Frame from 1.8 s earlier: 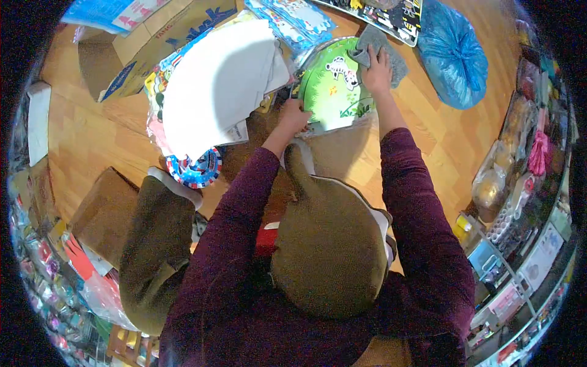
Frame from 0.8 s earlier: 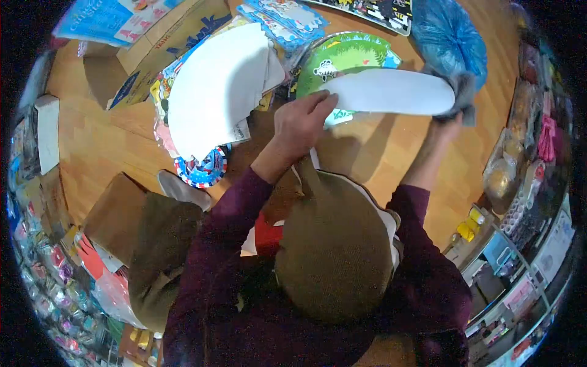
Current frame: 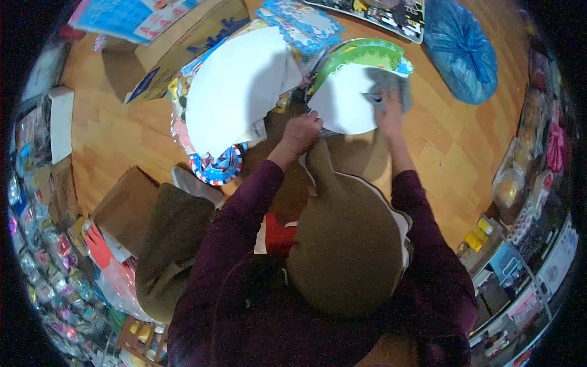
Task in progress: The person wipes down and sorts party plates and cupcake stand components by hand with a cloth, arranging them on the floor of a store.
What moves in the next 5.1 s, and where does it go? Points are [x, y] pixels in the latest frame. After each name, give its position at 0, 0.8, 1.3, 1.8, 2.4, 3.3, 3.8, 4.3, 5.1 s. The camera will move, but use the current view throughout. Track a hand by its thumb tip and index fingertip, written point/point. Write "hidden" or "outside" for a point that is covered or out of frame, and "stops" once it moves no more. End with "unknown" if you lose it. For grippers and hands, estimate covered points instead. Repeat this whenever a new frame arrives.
gray cleaning cloth: [389, 90] [406, 104] [361, 108] [332, 97] [325, 108] [346, 102] [376, 75] [425, 114] [268, 118]
green zebra party hat sheet: [354, 99] [231, 92] [242, 99] [254, 96] [229, 78] [243, 90] [243, 90] [243, 90] hidden
green zebra party hat sheet: [358, 55] [358, 55] [344, 92] [352, 88] [344, 94] [365, 93] [359, 97] [376, 107] [253, 120]
left hand: [316, 128]/[317, 125] [153, 113]/[151, 106] [190, 64]/[197, 61] [218, 102]/[210, 96] [229, 24]/[233, 11] [312, 122]/[302, 114] [310, 120]/[306, 120] [322, 124]/[320, 113] [195, 65]/[216, 63]
right hand: [380, 108]/[383, 90] [418, 104]/[416, 100] [361, 104]/[359, 100] [325, 108]/[325, 101] [325, 110]/[323, 100] [333, 113]/[338, 90] [363, 78]/[368, 60] [439, 112]/[434, 104] [284, 133]/[278, 118]

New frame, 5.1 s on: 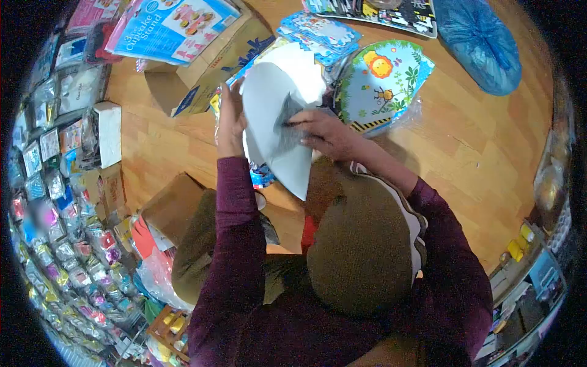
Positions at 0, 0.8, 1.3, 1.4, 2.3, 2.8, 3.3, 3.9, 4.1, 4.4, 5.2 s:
gray cleaning cloth: [291, 124] [307, 113] [436, 99] [444, 94] [385, 96] [374, 90] [417, 52] [438, 125] [461, 68] [414, 108] [441, 106]
green zebra party hat sheet: [277, 127] [271, 132] [280, 102] stops
blue lion party hat sheet: [382, 81] [382, 81] [382, 81] [382, 81] [392, 80] [392, 73] [380, 92] [402, 81] [434, 25] [384, 103] [342, 66]
stack of white-backed party hat sheets: [292, 78] [292, 78] [280, 103] stops
left hand: [226, 83]/[246, 79] [251, 107]/[249, 99] [251, 84]/[244, 74] [251, 86]/[242, 76] [347, 121]/[340, 117] [346, 122]/[342, 121] [351, 119]/[350, 116] [345, 122]/[345, 112] [329, 91]/[333, 85] [356, 104]/[359, 104] [295, 65]/[293, 60]
right hand: [306, 136]/[301, 124] [319, 109]/[318, 108] [457, 96]/[447, 87] [461, 93]/[453, 85] [374, 113]/[369, 96] [365, 108]/[358, 90] [425, 62]/[427, 53] [448, 97]/[439, 83] [454, 94]/[456, 78] [401, 130]/[397, 112] [451, 106]/[450, 98]

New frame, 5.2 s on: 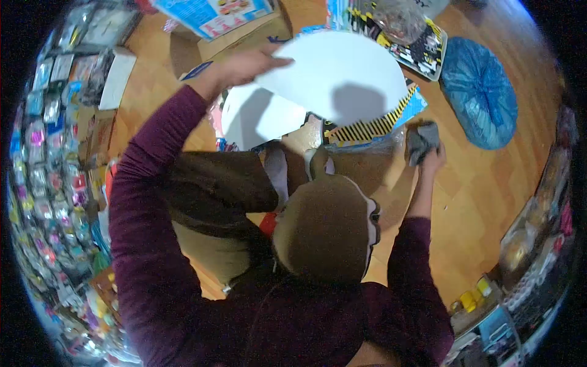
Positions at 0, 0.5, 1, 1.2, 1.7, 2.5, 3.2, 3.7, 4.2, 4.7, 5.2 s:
gray cleaning cloth: [422, 142] [455, 173] [501, 229] [527, 266] [345, 130] [339, 125] [333, 120] [351, 128] [329, 127] [332, 128] [339, 125]
blue lion party hat sheet: [335, 77] [266, 96] [266, 102] [271, 100] [278, 97] [280, 99] [210, 79] [238, 79] [187, 60] hidden hidden
stack of white-backed party hat sheets: [262, 116] [262, 116] [250, 110] [256, 107] [271, 98] [279, 102] [193, 94] [229, 83] [176, 66] [204, 29] [213, 16]
left hand: [295, 64]/[297, 61] [229, 122]/[225, 118] [239, 108]/[223, 96] [242, 101]/[228, 88] [253, 88]/[242, 72] [259, 100]/[253, 83] [183, 95]/[177, 65] [218, 103]/[219, 87] [163, 70]/[164, 64] [193, 30]/[193, 32] [212, 14]/[214, 16]
right hand: [432, 145]/[433, 138] [425, 209]/[427, 201] [513, 259]/[526, 254] [516, 305]/[535, 306] [362, 125]/[358, 120] [299, 114]/[309, 119] [352, 111]/[348, 110] [358, 117]/[358, 113] [339, 121]/[339, 116] [341, 120]/[341, 116] [350, 117]/[348, 116]

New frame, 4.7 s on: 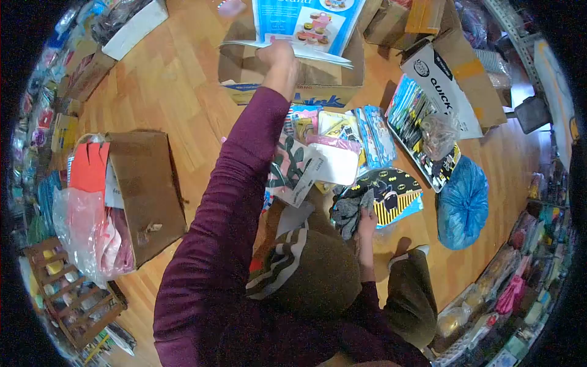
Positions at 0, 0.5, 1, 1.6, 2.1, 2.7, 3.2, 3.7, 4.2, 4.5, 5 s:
gray cleaning cloth: [350, 209] [353, 207] [355, 210] [414, 232] [365, 204] [394, 196] [412, 192] [404, 206] [395, 236] [394, 233] [373, 208]
stack of white-backed party hat sheets: [293, 51] [299, 39] [299, 40] [299, 57] stops
black Batman party hat sheet: [389, 193] [389, 193] [389, 193] [378, 197] [389, 195] [366, 197] [368, 197] [364, 205] [370, 209] [370, 212] [305, 152]
left hand: [279, 42]/[273, 41] [299, 35]/[296, 36] [278, 33]/[274, 18] [344, 218]/[346, 213] [338, 206]/[336, 194] [340, 208]/[340, 195] [343, 207]/[340, 191] [339, 205]/[335, 197] [340, 201]/[342, 196] [348, 209]/[353, 199] [271, 164]/[264, 149]
right hand: [362, 206]/[361, 202] [366, 204]/[364, 201] [368, 209]/[369, 206] [415, 233]/[415, 230] [342, 214]/[348, 198] [379, 190]/[393, 180] [399, 190]/[411, 183] [397, 218]/[404, 212] [403, 237]/[405, 232] [402, 232]/[403, 228] [367, 215]/[374, 208]

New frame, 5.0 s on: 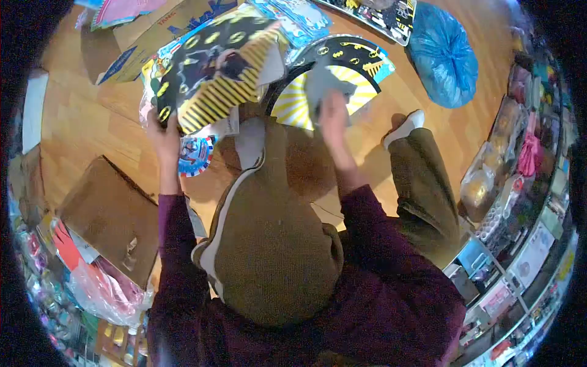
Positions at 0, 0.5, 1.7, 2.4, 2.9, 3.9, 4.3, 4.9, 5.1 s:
gray cleaning cloth: [327, 90] [318, 98] [340, 93] [422, 126] [314, 95] [357, 127] [354, 98] [334, 101] [330, 96]
black Batman party hat sheet: [216, 73] [192, 79] stops
yellow sunburst Batman hat sheet: [323, 95] [323, 95] [333, 93] [341, 94] [333, 77] [316, 81] [306, 58] [284, 51] [281, 47]
left hand: [178, 114]/[164, 105] [277, 122]/[269, 114] [286, 117]/[282, 115] [297, 112]/[313, 101] [284, 119]/[286, 115] [270, 101]/[271, 96] [262, 70]/[252, 56] [230, 61]/[228, 43] [223, 62]/[216, 40]
right hand: [323, 102]/[328, 89] [302, 108]/[308, 87] [322, 104]/[323, 86] [445, 122]/[438, 110] [298, 105]/[298, 89] [369, 87]/[363, 78] [360, 69]/[356, 60] [369, 59]/[341, 50] [364, 61]/[340, 52]

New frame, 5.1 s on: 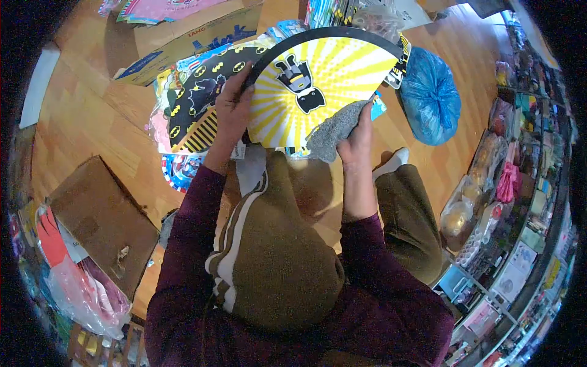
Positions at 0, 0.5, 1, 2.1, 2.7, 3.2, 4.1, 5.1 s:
gray cleaning cloth: [337, 131] [342, 135] [382, 121] [304, 89] [299, 117] [304, 113] [364, 109] hidden
yellow sunburst Batman hat sheet: [319, 87] [320, 99] [320, 97] [261, 70] [277, 72] [277, 66] [275, 74] [302, 108]
yellow sunburst Batman hat sheet: hidden hidden hidden [321, 67] [321, 81] [334, 86] [365, 105] [381, 123]
yellow sunburst Batman hat sheet: hidden hidden hidden hidden hidden [306, 66] [316, 92] hidden
left hand: [251, 87]/[249, 66] [265, 94]/[269, 77] [256, 108]/[260, 101] [249, 118]/[248, 118] [234, 105]/[248, 98] [256, 112]/[248, 121] [244, 110]/[249, 108] [249, 133]/[246, 136]
right hand: [368, 104]/[348, 94] [374, 111]/[356, 100] [399, 109]/[383, 95] [271, 90]/[278, 77] [258, 139]/[257, 118] [275, 110]/[274, 99] [348, 101]/[362, 98] [354, 87]/[358, 83]

